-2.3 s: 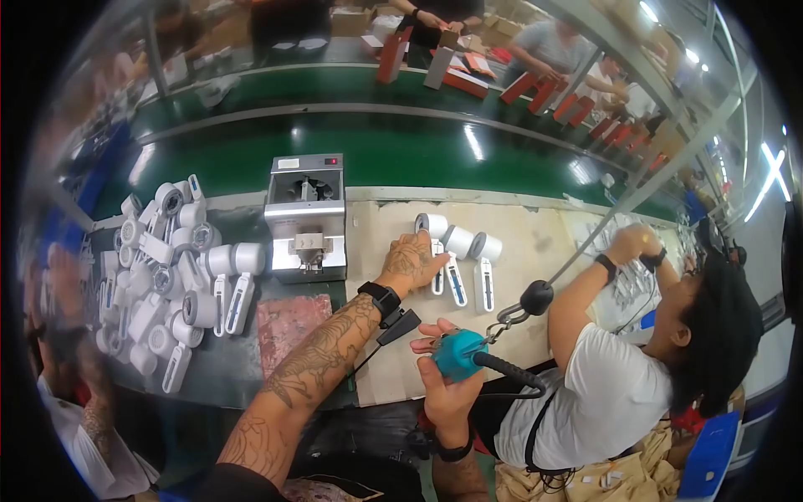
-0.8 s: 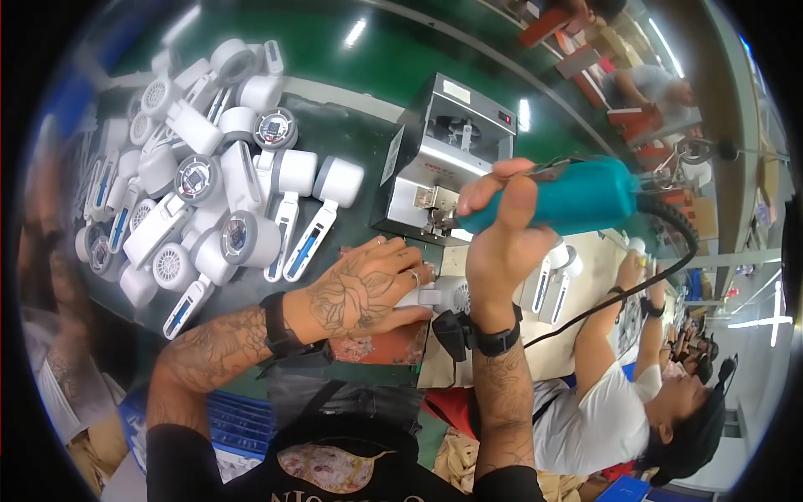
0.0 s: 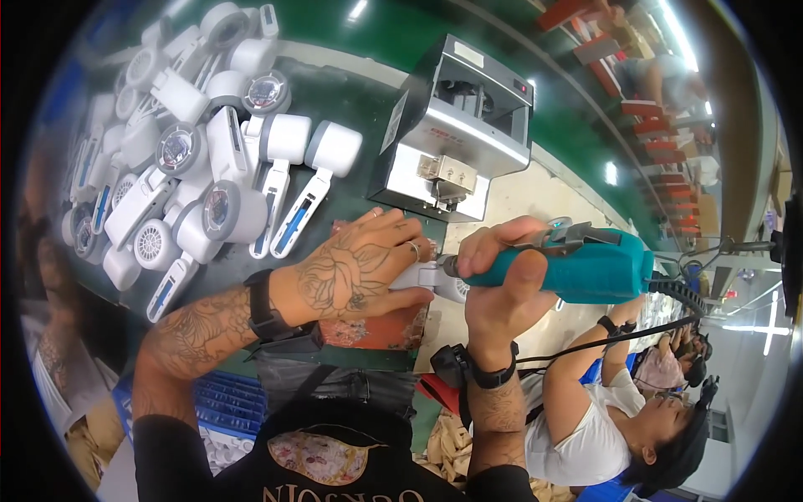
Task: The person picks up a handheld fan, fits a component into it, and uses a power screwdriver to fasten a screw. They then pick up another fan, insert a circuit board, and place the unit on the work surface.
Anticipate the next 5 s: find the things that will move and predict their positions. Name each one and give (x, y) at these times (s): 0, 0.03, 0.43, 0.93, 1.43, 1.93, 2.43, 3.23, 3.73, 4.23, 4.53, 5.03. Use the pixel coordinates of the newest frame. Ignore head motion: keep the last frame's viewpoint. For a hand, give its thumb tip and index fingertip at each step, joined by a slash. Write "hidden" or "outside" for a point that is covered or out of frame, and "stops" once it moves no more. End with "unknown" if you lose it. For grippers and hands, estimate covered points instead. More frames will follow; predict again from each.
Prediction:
teal power screwdriver: (558, 266) (556, 265) (548, 251) (567, 185) (564, 309) (551, 294) (587, 392) (573, 399) (559, 362) (567, 346) (596, 353) (557, 167)
white handheld fan: (420, 275) (420, 275) (423, 273) (426, 278) (425, 272) (423, 272) (424, 322) hidden hidden hidden hidden hidden
white handheld fan: (552, 256) (552, 256) (552, 256) (552, 256) (552, 256) (552, 256) (552, 256) (557, 255) (536, 270) (443, 281) (437, 280) (421, 282)
left hand: (422, 298)/(419, 258) (422, 297)/(419, 258) (421, 293)/(422, 255) (414, 288)/(421, 259) (413, 286)/(418, 257) (411, 281)/(427, 254) (409, 334)/(415, 300) (551, 276)/(536, 240) (533, 284)/(527, 265) (432, 293)/(439, 271) (427, 298)/(424, 272) (417, 303)/(425, 269)
right hand: (538, 263)/(504, 225) (533, 262)/(502, 229) (521, 234)/(492, 229) (535, 153)/(506, 152) (555, 314)/(518, 254) (515, 292)/(494, 271) (616, 405)/(593, 353) (553, 414)/(547, 358) (536, 359)/(532, 324) (548, 355)/(529, 302) (604, 385)/(554, 281) (540, 152)/(502, 135)

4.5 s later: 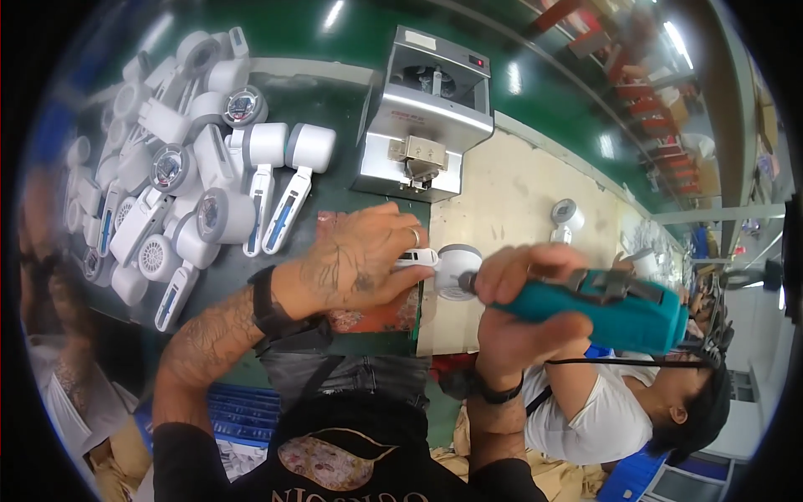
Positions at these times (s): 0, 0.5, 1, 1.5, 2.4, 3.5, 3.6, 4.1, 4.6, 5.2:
teal power screwdriver: (583, 305) (512, 124) (538, 228) (523, 225) (514, 153) (531, 260) (551, 290) (580, 354) (577, 375) (575, 316)
white handheld fan: (427, 261) (409, 263) (415, 259) (411, 261) (407, 258) (410, 262) (419, 266) (80, 165) hidden hidden
white handheld fan: (563, 226) (563, 226) (563, 226) (563, 226) (563, 226) (563, 226) (563, 226) (563, 226) (553, 226) (504, 260)
left hand: (418, 278)/(412, 254) (408, 285)/(412, 250) (408, 285)/(410, 239) (406, 282)/(405, 242) (404, 280)/(407, 239) (402, 285)/(414, 244) (404, 289)/(417, 246) (90, 173)/(74, 167) (564, 245)/(548, 217) (506, 275)/(505, 247)
right hand: (595, 337)/(531, 238) (487, 111)/(457, 106) (532, 234)/(485, 187) (499, 230)/(468, 208) (500, 145)/(467, 138) (510, 267)/(491, 242) (566, 302)/(526, 257) (589, 377)/(558, 316) (562, 395)/(538, 338) (554, 317)/(539, 279)

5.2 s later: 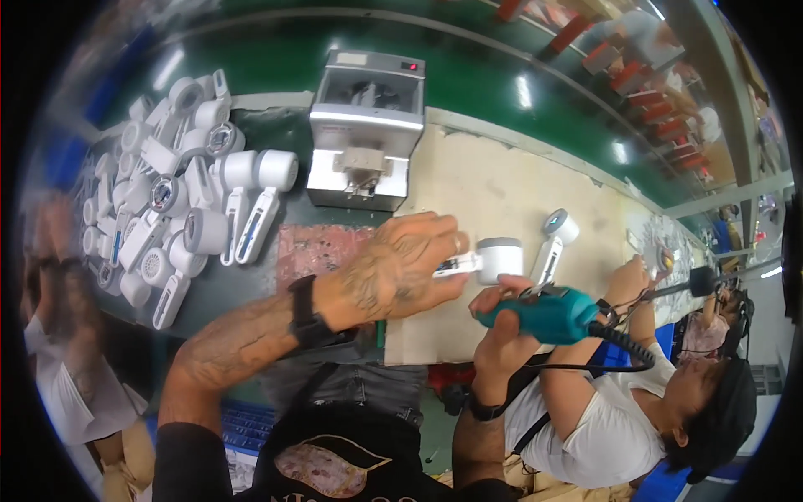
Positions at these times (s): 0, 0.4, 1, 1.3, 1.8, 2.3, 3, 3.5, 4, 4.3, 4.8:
teal power screwdriver: (543, 315) (512, 307) (460, 258) (458, 261) (476, 233) (407, 113) (426, 201) (398, 187) (440, 141) (393, 99) (399, 90)
white handheld fan: (472, 262) (387, 278) (374, 279) (376, 284) (374, 268) (357, 261) (356, 261) (334, 261) (353, 256) (349, 259) (358, 255)
left hand: (461, 274)/(459, 245) (379, 293)/(385, 267) (378, 295)/(373, 273) (379, 298)/(372, 276) (366, 275)/(360, 254) (359, 282)/(359, 250) (358, 282)/(356, 249) (344, 276)/(344, 235) (353, 276)/(355, 238) (351, 278)/(351, 242) (357, 280)/(361, 245)
right hand: (508, 315)/(504, 277) (512, 327)/(466, 250) (445, 275)/(421, 214) (439, 275)/(419, 212) (478, 239)/(433, 188) (366, 100)/(366, 113) (383, 201)/(392, 181) (345, 203)/(354, 195) (357, 152)/(376, 134) (315, 119)/(333, 106) (345, 85)/(350, 94)

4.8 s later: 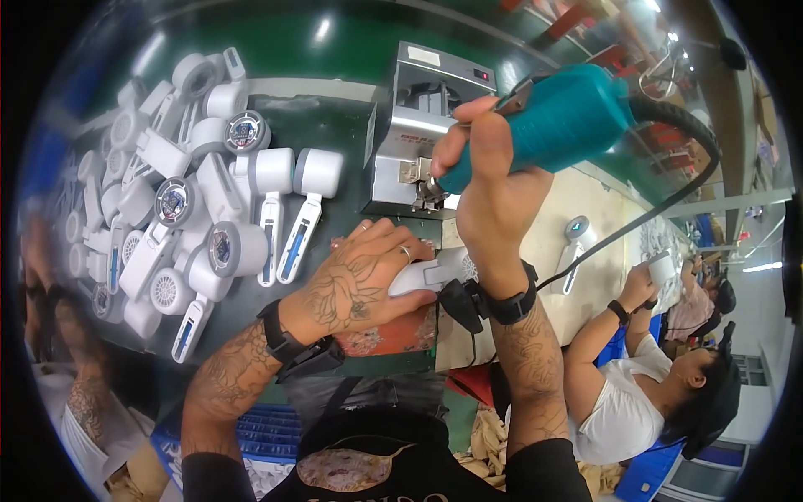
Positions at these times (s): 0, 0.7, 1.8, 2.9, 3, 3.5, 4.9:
teal power screwdriver: (537, 132) (570, 274) (588, 390) (600, 400) (598, 400) (597, 352) (543, 247)
white handheld fan: (429, 272) (426, 274) (403, 308) hidden hidden hidden hidden
white handheld fan: (575, 251) (575, 251) (575, 251) (577, 237) (576, 238) (489, 305) (423, 287)
left hand: (424, 297)/(425, 260) (423, 279)/(424, 258) (390, 333)/(393, 297) (579, 260)/(568, 239) (575, 257)/(565, 237) (474, 316)/(479, 302) (418, 306)/(420, 258)
right hand: (489, 113)/(464, 113) (552, 292)/(501, 231) (628, 410)/(597, 350) (575, 417)/(570, 367) (569, 413)/(567, 365) (592, 364)/(556, 322) (520, 250)/(485, 212)

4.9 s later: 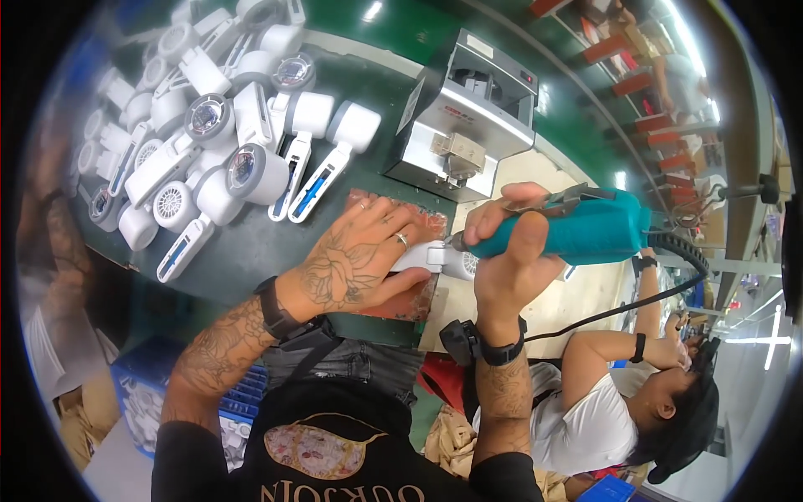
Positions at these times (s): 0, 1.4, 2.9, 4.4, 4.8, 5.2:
teal power screwdriver: (558, 230) (575, 258) (570, 350) (614, 282) (560, 146) (570, 227)
white handheld fan: hidden hidden (605, 262) (438, 258) stops
left hand: (420, 275)/(433, 228) (422, 265)/(436, 227) (139, 130)/(137, 102) (427, 269)/(428, 241) (426, 275)/(439, 232) (427, 274)/(439, 231)
right hand: (540, 223)/(509, 191) (555, 238)/(522, 202) (557, 367)/(537, 319) (628, 302)/(574, 222) (541, 127)/(512, 119) (562, 214)/(518, 187)

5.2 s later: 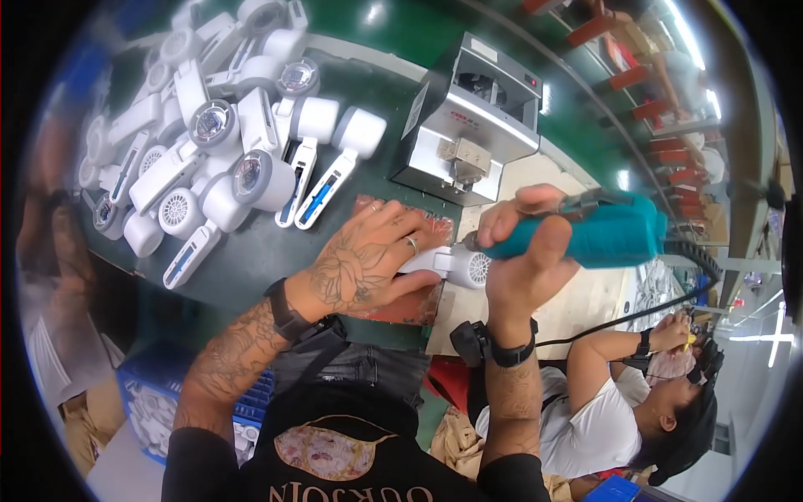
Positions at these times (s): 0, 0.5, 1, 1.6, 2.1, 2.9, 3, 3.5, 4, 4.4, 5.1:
teal power screwdriver: (571, 232) (552, 244) (564, 217) (556, 185) (562, 282) (527, 267) (560, 279) (587, 238) (575, 249) (564, 250) (564, 242)
white handheld fan: (437, 261) (433, 263) (435, 260) (430, 261) (435, 259) (431, 262) (440, 268) (492, 176) (472, 178) (465, 161) (455, 147)
left hand: (430, 279)/(442, 236) (428, 280)/(437, 240) (428, 277)/(438, 237) (423, 272)/(436, 238) (422, 270)/(439, 239) (415, 275)/(435, 243) (419, 280)/(440, 249) (445, 192)/(441, 172) (440, 208)/(446, 168) (455, 190)/(445, 172) (458, 179)/(449, 172)
right hand: (563, 220)/(520, 192) (538, 241)/(505, 218) (558, 196)/(519, 184) (547, 164)/(513, 161) (561, 283)/(521, 238) (481, 265)/(476, 246) (528, 275)/(515, 241) (574, 214)/(576, 209) (544, 228)/(556, 206) (538, 235)/(548, 203) (535, 228)/(550, 200)

